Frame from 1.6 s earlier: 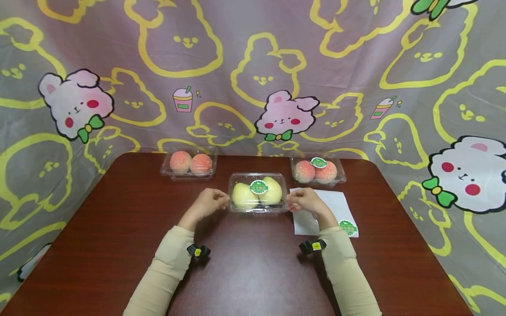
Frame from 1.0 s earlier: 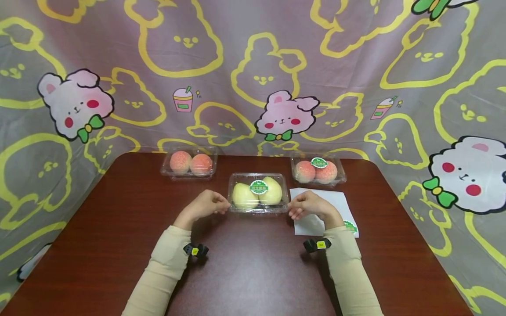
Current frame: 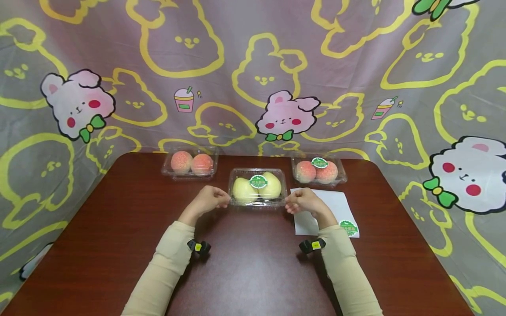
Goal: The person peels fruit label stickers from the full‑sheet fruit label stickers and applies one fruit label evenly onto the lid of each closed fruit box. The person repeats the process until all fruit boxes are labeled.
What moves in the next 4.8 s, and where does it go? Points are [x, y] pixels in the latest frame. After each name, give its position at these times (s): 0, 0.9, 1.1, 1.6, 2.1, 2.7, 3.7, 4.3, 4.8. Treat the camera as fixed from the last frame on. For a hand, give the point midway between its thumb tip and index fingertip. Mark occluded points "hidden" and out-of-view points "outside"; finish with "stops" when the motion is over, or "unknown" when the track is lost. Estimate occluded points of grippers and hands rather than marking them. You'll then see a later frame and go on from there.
clear plastic box of yellow pears: [258, 188] [257, 182] [257, 181] [256, 176] [256, 174] [255, 171] stops
left hand: [228, 199] [229, 191] [229, 189] [229, 184] [230, 180] [229, 177] [229, 173] [229, 175] [223, 176]
right hand: [286, 202] [283, 194] [282, 191] [281, 187] [280, 183] [279, 179] [278, 175] [278, 176] [280, 181]

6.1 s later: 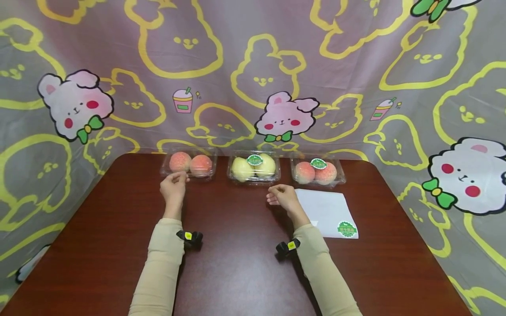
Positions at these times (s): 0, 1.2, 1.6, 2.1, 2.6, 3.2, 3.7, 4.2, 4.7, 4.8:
unlabeled clear plastic box of peaches: [190, 164] [190, 164] [190, 164] [190, 165] [190, 167] [191, 172] [192, 176] [193, 176] [193, 183] [192, 184]
left hand: [183, 173] [157, 174] [159, 171] [159, 171] [159, 174] [158, 180] [157, 183] [158, 182] [159, 190] [159, 191]
right hand: [269, 190] [266, 192] [267, 191] [268, 191] [267, 191] [267, 192] [266, 192] [265, 193] [256, 197] [251, 199]

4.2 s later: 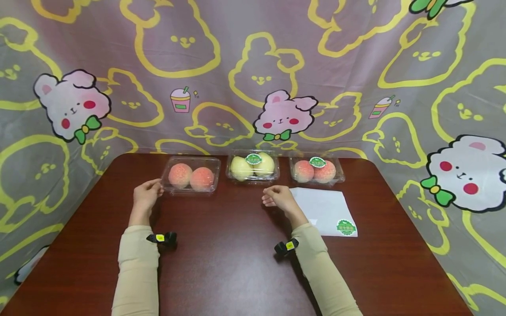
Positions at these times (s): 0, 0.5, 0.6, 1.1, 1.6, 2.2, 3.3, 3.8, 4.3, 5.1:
unlabeled clear plastic box of peaches: [191, 176] [191, 183] [191, 184] [191, 184] [191, 184] [192, 184] [193, 196] [193, 196] [193, 196] [199, 200]
left hand: [157, 182] [158, 190] [157, 191] [155, 186] [157, 185] [158, 185] [159, 196] [160, 193] [162, 194] [168, 198]
right hand: [264, 192] [255, 197] [250, 198] [228, 201] [214, 197] [214, 198] [218, 213] [219, 208] [219, 207] [226, 210]

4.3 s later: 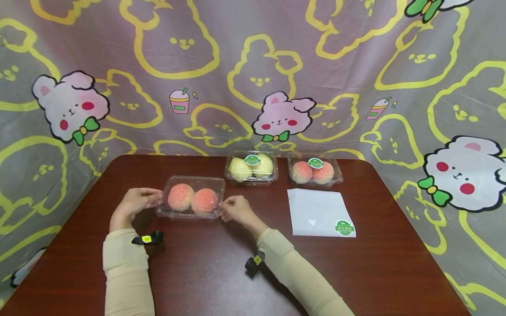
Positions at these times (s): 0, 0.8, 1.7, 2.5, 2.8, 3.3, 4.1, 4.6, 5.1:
unlabeled clear plastic box of peaches: [192, 197] [198, 201] [207, 203] [217, 204] [222, 203] [228, 204] [235, 204] [241, 204] [248, 204]
left hand: [160, 195] [167, 199] [176, 202] [188, 202] [192, 202] [197, 202] [204, 202] [210, 202] [217, 203]
right hand: [218, 208] [225, 211] [235, 213] [248, 212] [253, 211] [259, 211] [265, 210] [272, 207] [280, 208]

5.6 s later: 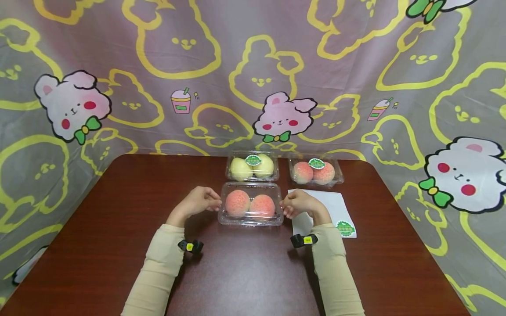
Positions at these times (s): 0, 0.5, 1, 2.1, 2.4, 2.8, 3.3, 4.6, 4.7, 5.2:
white sticker sheet with green label: [325, 212] [325, 212] [325, 212] [325, 212] [325, 212] [319, 213] [318, 214] [322, 205] [322, 204] [319, 194]
left hand: [219, 203] [218, 201] [218, 201] [217, 199] [217, 198] [217, 198] [217, 198] [215, 194] stops
right hand: [282, 207] [287, 205] [297, 199] [333, 208] [341, 213] [339, 216] [341, 215] [346, 194] [346, 193] [342, 182]

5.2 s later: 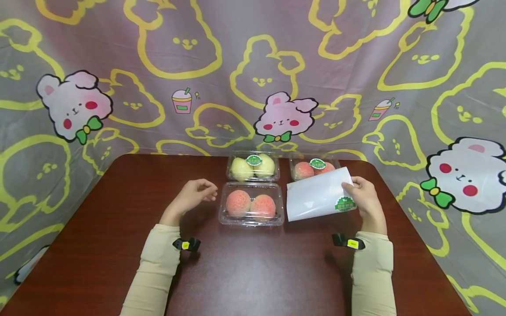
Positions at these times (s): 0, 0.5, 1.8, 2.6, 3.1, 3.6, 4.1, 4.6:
white sticker sheet with green label: [320, 194] [317, 180] [276, 173] [260, 179] [258, 175] [261, 177] [265, 178] [265, 179]
left hand: [215, 190] [220, 188] [238, 190] [225, 182] [218, 175] [220, 175] [245, 182] [258, 179]
right hand: [343, 182] [344, 175] [304, 171] [294, 175] [292, 176] [285, 175] [279, 178] [274, 180]

